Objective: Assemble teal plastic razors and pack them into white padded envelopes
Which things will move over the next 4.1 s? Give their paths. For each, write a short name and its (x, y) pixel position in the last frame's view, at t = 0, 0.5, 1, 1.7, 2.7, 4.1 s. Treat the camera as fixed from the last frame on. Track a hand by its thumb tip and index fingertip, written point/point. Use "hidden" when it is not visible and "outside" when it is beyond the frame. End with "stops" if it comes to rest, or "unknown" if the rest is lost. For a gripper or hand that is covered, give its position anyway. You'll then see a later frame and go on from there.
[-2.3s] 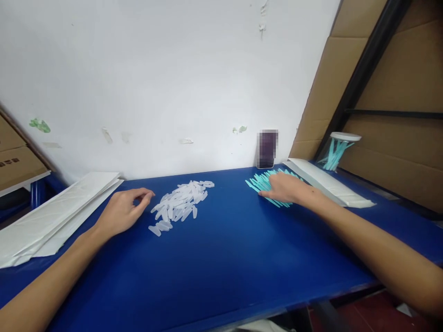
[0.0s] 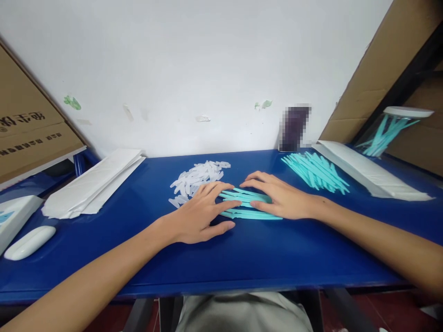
bunch of teal razors: (248, 204) (249, 206) (248, 205) (248, 207) (251, 211) (251, 213)
left hand: (232, 226)/(245, 206) (235, 230)/(243, 211) (235, 230)/(244, 208) (229, 228)/(237, 216) (230, 232)/(240, 214) (231, 225)/(238, 201)
right hand: (251, 204)/(239, 188) (251, 204)/(239, 189) (250, 202)/(239, 188) (251, 213)/(237, 191) (251, 211)/(236, 193) (251, 195)/(240, 186)

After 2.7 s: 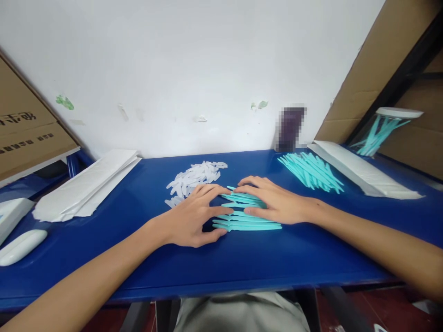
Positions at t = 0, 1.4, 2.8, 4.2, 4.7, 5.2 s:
pair of teal razors: hidden hidden (249, 197) (256, 178) (256, 177) (259, 175)
clear razor caps: hidden hidden hidden hidden (197, 184) (202, 192)
left hand: (227, 233)/(237, 215) (228, 225)/(235, 202) (185, 176)/(188, 176) (201, 193)/(206, 189) (195, 193)/(203, 197) (204, 198)/(202, 200)
right hand: (247, 211)/(233, 193) (248, 196)/(237, 186) (250, 198)/(248, 198) (258, 182)/(253, 180) stops

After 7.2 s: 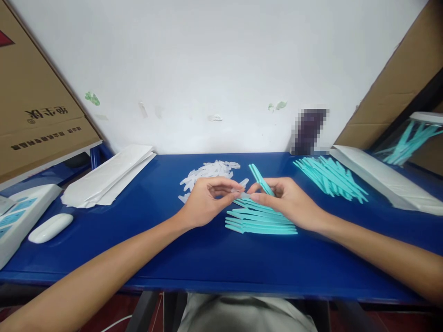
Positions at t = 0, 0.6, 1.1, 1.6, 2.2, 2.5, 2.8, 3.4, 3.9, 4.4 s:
pair of teal razors: (265, 187) (270, 186) (260, 187) (249, 190) (249, 189) (249, 189) (250, 189) (242, 184) (248, 182) (252, 184)
clear razor caps: (242, 184) (243, 191) (226, 188) (227, 189) (227, 189) (227, 190) (228, 190) (224, 184) (231, 182) (232, 184)
left hand: (243, 196)/(242, 191) (247, 197)/(244, 193) (225, 189)/(224, 188) (225, 191)/(225, 192) (225, 191)/(225, 194) (224, 190)/(225, 193) (224, 191)/(224, 193) (223, 185)/(223, 184) (233, 185)/(234, 180) (231, 183)/(228, 189)
right hand: (248, 198)/(249, 201) (250, 190)/(248, 192) (259, 186)/(251, 186) (247, 188)/(238, 187) (245, 187)/(237, 186) (245, 187)/(237, 186) (246, 188)/(238, 186) (238, 186)/(234, 184) (246, 187)/(241, 183) (255, 187)/(249, 181)

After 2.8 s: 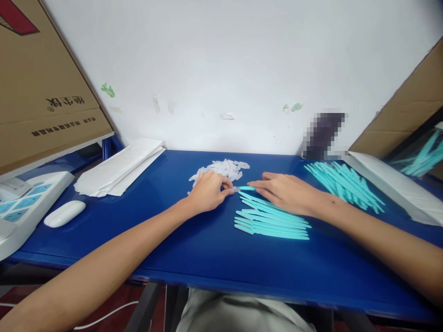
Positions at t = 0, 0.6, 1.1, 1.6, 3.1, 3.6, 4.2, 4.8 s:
pair of teal razors: (260, 190) (252, 184) (260, 182) (264, 185) (274, 188) stops
clear razor caps: (235, 189) (232, 183) (241, 181) (242, 183) (258, 183) stops
pair of teal razors: hidden hidden hidden hidden (272, 204) (275, 205) (273, 203) (286, 208)
clear razor caps: hidden hidden hidden hidden hidden (211, 186) (223, 191) (235, 196)
left hand: (233, 190)/(233, 192) (233, 184)/(232, 183) (245, 185)/(246, 180) (243, 183)/(238, 188) (216, 183)/(216, 184) (214, 189)/(213, 186) (220, 192)/(221, 194) (232, 197)/(235, 199)
right hand: (256, 188)/(247, 186) (249, 186)/(244, 184) (259, 187)/(251, 183) (268, 189)/(260, 182) (269, 205)/(279, 209) (275, 208)/(281, 211) (276, 204)/(278, 207) (289, 212)/(298, 214)

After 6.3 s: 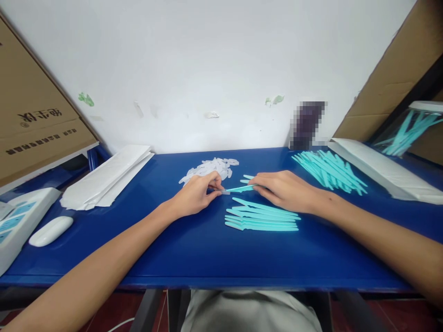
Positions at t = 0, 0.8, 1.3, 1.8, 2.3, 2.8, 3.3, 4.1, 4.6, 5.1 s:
pair of teal razors: (252, 187) (249, 190) (249, 189) (250, 188) (248, 183) (251, 188) (265, 177) (260, 181) stops
clear razor caps: (225, 192) (226, 193) (226, 191) (226, 191) (228, 183) (231, 185) (248, 175) stops
left hand: (222, 193)/(219, 190) (224, 193)/(221, 190) (224, 193)/(222, 190) (223, 193)/(221, 191) (226, 182)/(227, 181) (229, 184)/(223, 192) (199, 169)/(196, 176) (203, 181)/(202, 185) (215, 191)/(219, 188) (217, 192)/(221, 190)
right hand: (254, 188)/(251, 191) (253, 191)/(249, 191) (253, 187)/(249, 188) (252, 188)/(245, 187) (248, 184)/(238, 182) (246, 191)/(234, 189) (265, 176)/(267, 178) (257, 192)/(267, 196) (260, 209)/(264, 209) (262, 199)/(266, 202)

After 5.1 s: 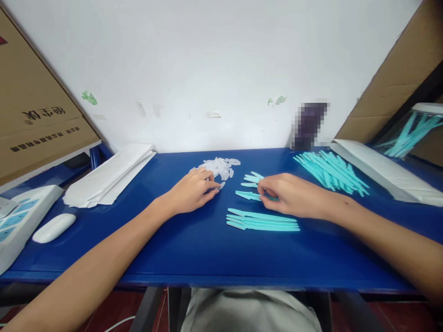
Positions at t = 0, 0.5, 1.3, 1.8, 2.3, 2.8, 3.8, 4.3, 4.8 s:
pair of teal razors: (262, 198) (262, 200) (268, 194) (267, 189) (265, 181) (260, 181) (261, 175) stops
clear razor caps: hidden hidden (210, 183) (227, 189) (230, 191) (232, 191) (232, 190) (228, 194) (230, 195)
left hand: (219, 191)/(222, 189) (204, 183)/(206, 182) (210, 186)/(208, 190) (221, 195)/(227, 192) (220, 192)/(225, 192) (225, 197)/(232, 193) (227, 188)/(236, 183) (225, 192)/(233, 191) (232, 196)/(232, 192)
right hand: (264, 199)/(267, 202) (259, 204)/(264, 202) (263, 198)/(276, 200) (262, 188)/(273, 194) (261, 184)/(268, 187) (258, 183)/(252, 182) (261, 176)/(255, 176) stops

